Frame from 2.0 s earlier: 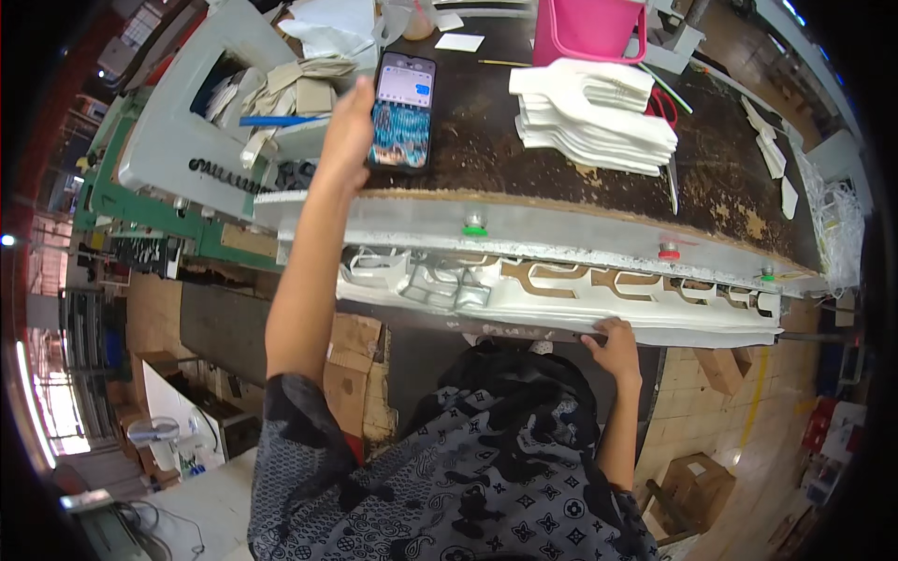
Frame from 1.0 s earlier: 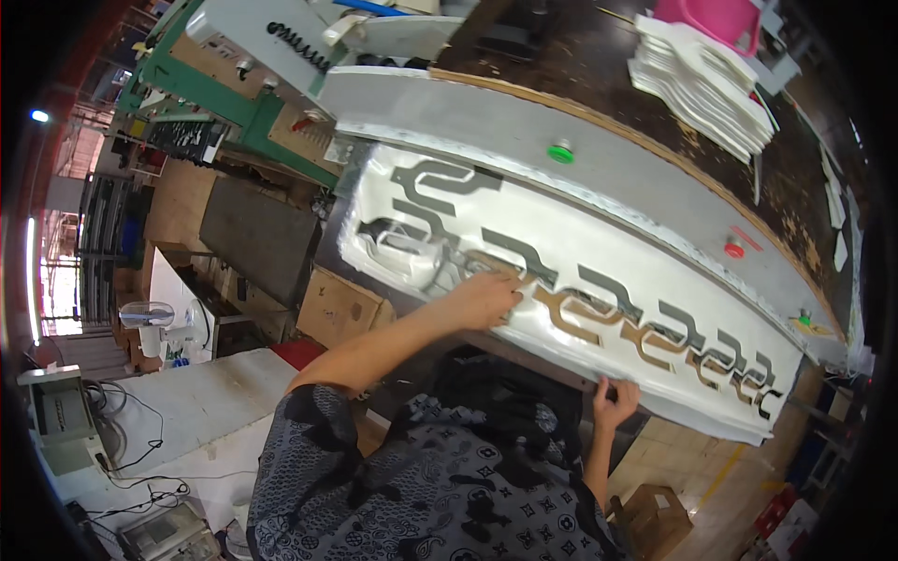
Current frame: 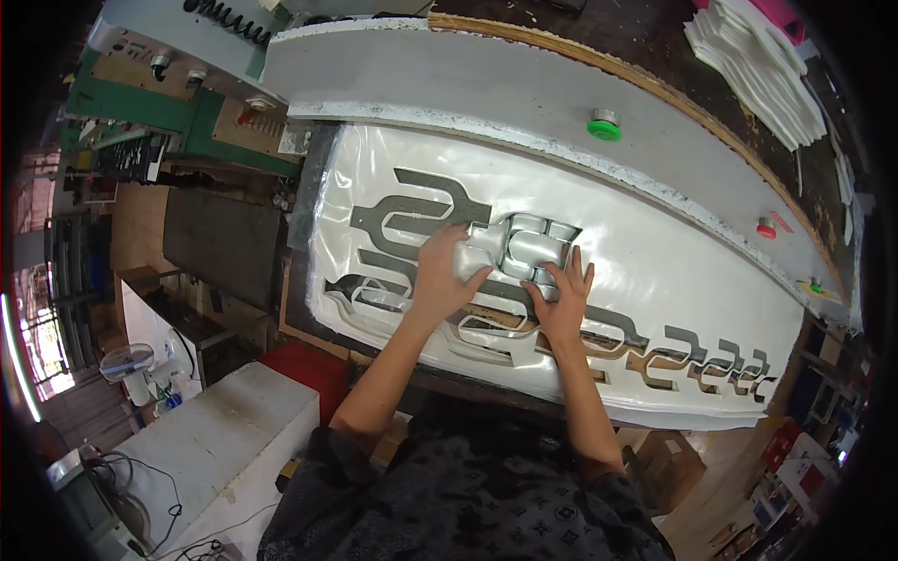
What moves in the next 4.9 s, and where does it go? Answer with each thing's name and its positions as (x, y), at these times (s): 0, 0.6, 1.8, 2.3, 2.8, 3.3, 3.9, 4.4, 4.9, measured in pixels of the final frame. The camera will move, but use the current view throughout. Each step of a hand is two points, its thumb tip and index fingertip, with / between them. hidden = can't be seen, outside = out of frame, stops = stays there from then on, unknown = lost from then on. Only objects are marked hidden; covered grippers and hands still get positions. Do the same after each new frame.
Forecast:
green metal cutting die: (522, 252) (517, 247) (525, 237) (521, 219) (525, 216) (524, 227) (534, 191) hidden hidden
large layered white sheet: (575, 288) (575, 288) (575, 288) (575, 288) (575, 288) (575, 288) (595, 255) (623, 251) (629, 253)
dark sliding press tray: (491, 394) (491, 394) (491, 394) (491, 394) (491, 394) (491, 394) (518, 357) (537, 305) (539, 307)
left hand: (485, 267)/(465, 235) (492, 272)/(462, 221) (495, 268)/(468, 213) (496, 250)/(463, 195) (500, 246)/(467, 196) (498, 259)/(466, 215) (484, 195)/(472, 170) (593, 146)/(554, 156) (520, 314)/(510, 289)
right hand: (525, 286)/(541, 264) (528, 286)/(543, 267) (538, 282)/(549, 259) (531, 258)/(548, 238) (539, 257)/(555, 236) (544, 277)/(556, 255) (559, 316)/(583, 297) (552, 339)/(572, 316) (562, 331)/(580, 310)

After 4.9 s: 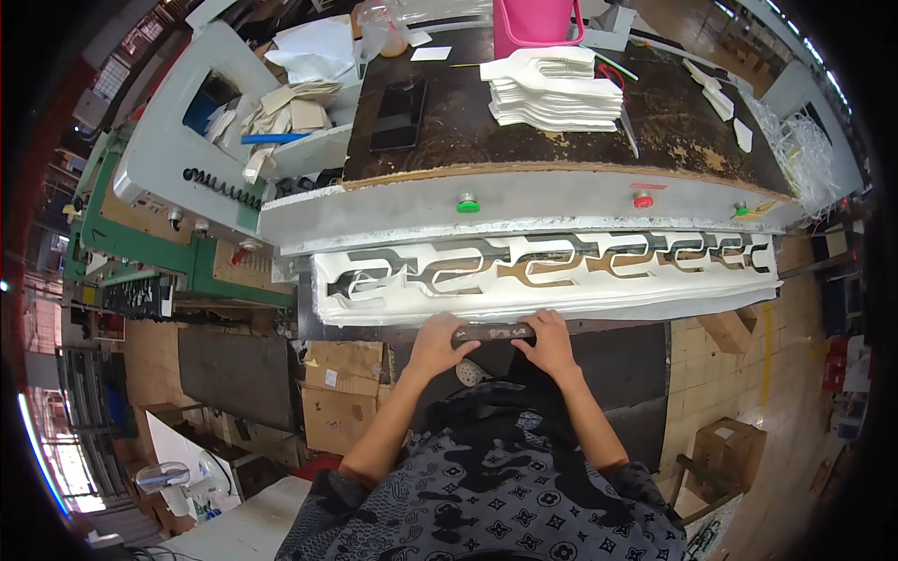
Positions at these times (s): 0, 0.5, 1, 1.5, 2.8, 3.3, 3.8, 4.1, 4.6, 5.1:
green metal cutting die: hidden hidden (458, 271) (401, 278) (382, 341) stops
large layered white sheet: (544, 266) (543, 269) (533, 295) (532, 311) stops
dark sliding press tray: (494, 332) (493, 333) (500, 385) (484, 405) stops
white forked cutout: hidden hidden hidden (453, 291) (457, 307) (509, 291) (478, 311) (440, 320) (388, 321) (440, 319)
left hand: (477, 339)/(464, 324) (470, 343)/(463, 327) (491, 304)/(484, 286) (416, 315)/(405, 294) (442, 333)/(427, 320) (493, 331)/(470, 294) (472, 314)/(469, 306) (436, 323)/(433, 327) (387, 322)/(383, 312) (435, 343)/(416, 316)
right hand: (517, 343)/(524, 322) (515, 342)/(523, 324) (521, 288)/(527, 280) (508, 303)/(514, 289) (495, 299)/(492, 292) (548, 294)/(544, 284) (492, 309)/(486, 297) (472, 326)/(472, 292) (454, 343)/(455, 317) (465, 327)/(457, 325)

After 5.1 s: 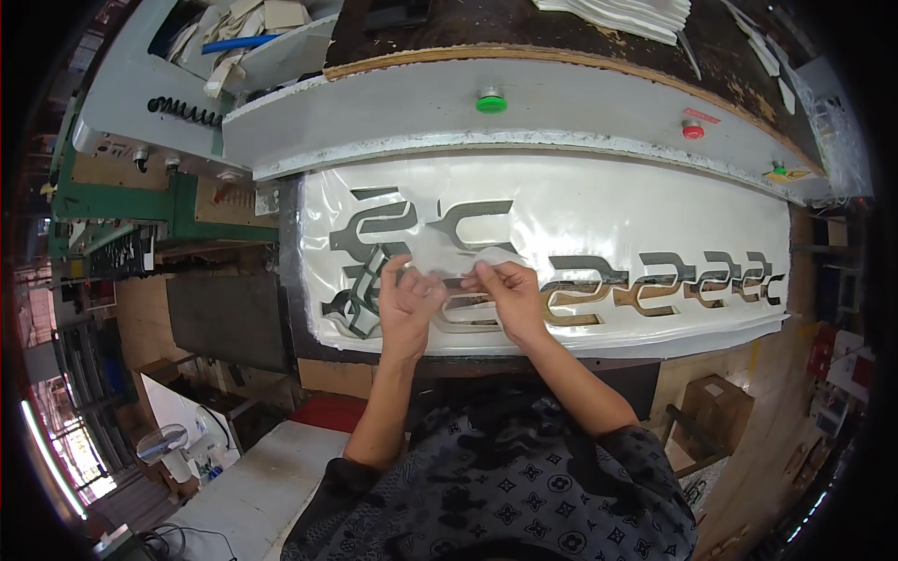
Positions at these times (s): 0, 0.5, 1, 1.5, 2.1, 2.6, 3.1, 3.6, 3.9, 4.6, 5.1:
white forked cutout: (446, 258) (469, 279) (468, 281) (478, 294) (495, 297) (516, 309) (522, 298) (516, 294) (520, 290) (507, 290) (522, 288)
thin white forked cutout: hidden hidden (412, 200) (412, 200) (412, 200) (418, 202) (433, 213) (433, 214) (426, 189) (396, 204) (468, 239)
left hand: (439, 288)/(414, 253) (436, 270)/(476, 266) (467, 302)/(468, 293) (474, 304)/(476, 304) (487, 300)/(484, 302) (433, 218)/(426, 207) (433, 228)/(429, 224) (443, 220)/(426, 200) (429, 207)/(417, 196) (424, 232)/(414, 202) (458, 263)/(464, 253)
right hand: (476, 267)/(466, 263) (476, 294)/(466, 293) (498, 288)/(500, 297) (505, 275)/(499, 283) (496, 305)/(500, 320) (523, 320)/(515, 315) (523, 304)/(510, 307) (519, 301)/(506, 306) (525, 299)/(511, 306) (509, 292)/(502, 306) (527, 291)/(521, 305)

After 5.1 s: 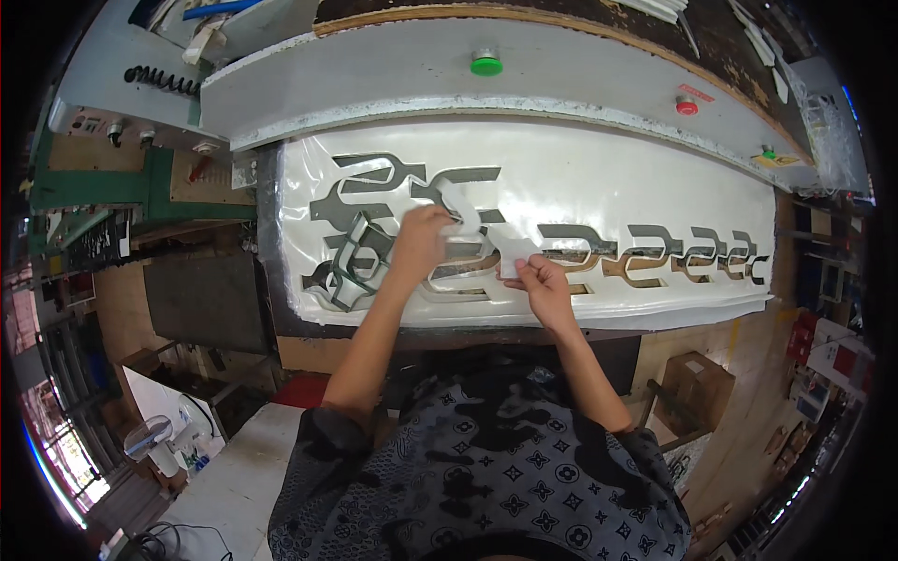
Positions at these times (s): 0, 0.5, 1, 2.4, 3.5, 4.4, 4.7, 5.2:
green metal cutting die: (356, 261) (356, 261) (356, 261) (356, 261) (356, 261) (382, 263) (405, 273) (423, 275)
white forked cutout: (514, 255) (504, 265) (493, 273) (533, 304) (517, 326) (455, 291) (447, 293) (455, 291)
thin white forked cutout: (455, 206) (485, 256) (493, 273) (539, 305) (520, 327) (454, 292) (446, 294) (455, 291)
left hand: (444, 232)/(450, 221) (494, 295)/(476, 235) (495, 298)/(479, 236) (535, 314)/(526, 306) (501, 340)/(501, 321) (383, 306)/(403, 309) (410, 314)/(433, 318) (430, 318)/(448, 319)
right hand: (516, 260)/(510, 274) (506, 276)/(505, 285) (505, 296)/(506, 305) (546, 301)/(532, 308) (506, 327)/(492, 334) (444, 303)/(472, 312) (437, 307)/(453, 319) (455, 308)/(466, 319)

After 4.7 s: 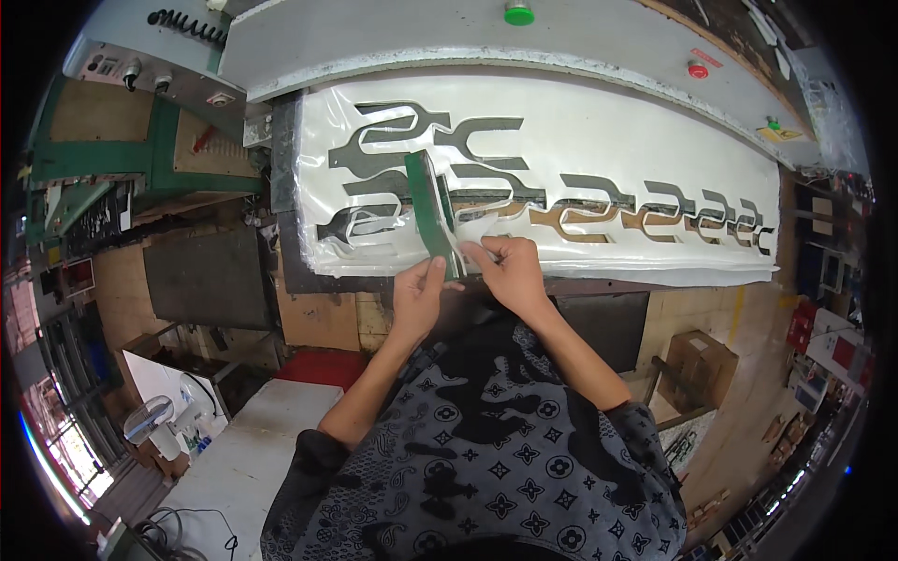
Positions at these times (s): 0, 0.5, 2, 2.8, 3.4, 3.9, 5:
green metal cutting die: (434, 213) (453, 215) (315, 242) (501, 134) (528, 118) (508, 107) (507, 101)
white forked cutout: (477, 233) (485, 232) (436, 137) (380, 118) stops
thin white forked cutout: (477, 233) (485, 232) (436, 137) (380, 118) stops
left hand: (438, 256)/(460, 262) (458, 261)/(476, 263) (332, 271)/(353, 278) (538, 170)/(535, 177) (488, 152)/(489, 130) (490, 155)/(468, 126) (486, 155)/(466, 125)
right hand: (467, 247)/(482, 262) (484, 251)/(494, 263) (489, 134)/(480, 133) (553, 193)/(566, 164) (536, 162)/(553, 141) (520, 156)/(550, 131) (522, 157)/(550, 128)

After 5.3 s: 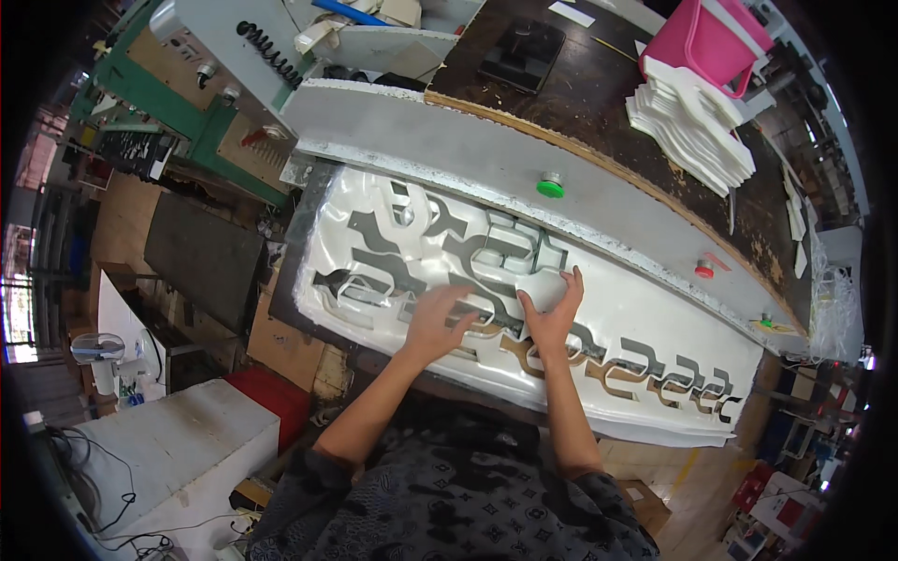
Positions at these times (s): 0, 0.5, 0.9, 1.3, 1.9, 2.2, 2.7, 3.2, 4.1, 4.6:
green metal cutting die: (516, 247) (516, 247) (516, 247) (516, 247) (516, 247) (516, 247) (516, 247) (498, 265) (455, 256) (440, 252)
large layered white sheet: (540, 311) (523, 286) (517, 267) (530, 277) (556, 309) (548, 323) (546, 332) stops
dark sliding press tray: (484, 401) (478, 342) (489, 328) (500, 337) (500, 392) (481, 422) (458, 415) stops
white forked cutout: hidden hidden hidden hidden hidden hidden hidden hidden (487, 256) (596, 371)
left hand: (473, 319)/(469, 291) (474, 359)/(472, 337) (482, 351)/(479, 329) (482, 347)/(477, 325) (486, 355)/(474, 340) (553, 122)/(521, 53) (561, 248)/(567, 226) (533, 297)/(538, 274) (436, 258)/(446, 228) (420, 253)/(424, 223)
right hand: (522, 292)/(561, 272) (505, 191)/(523, 207) (537, 327)/(548, 323) (526, 367)/(550, 349) (553, 360)/(558, 361) (548, 311)/(554, 310) (539, 321)/(555, 306) (530, 322)/(552, 297) (486, 261)/(496, 248) (620, 399)/(622, 414)

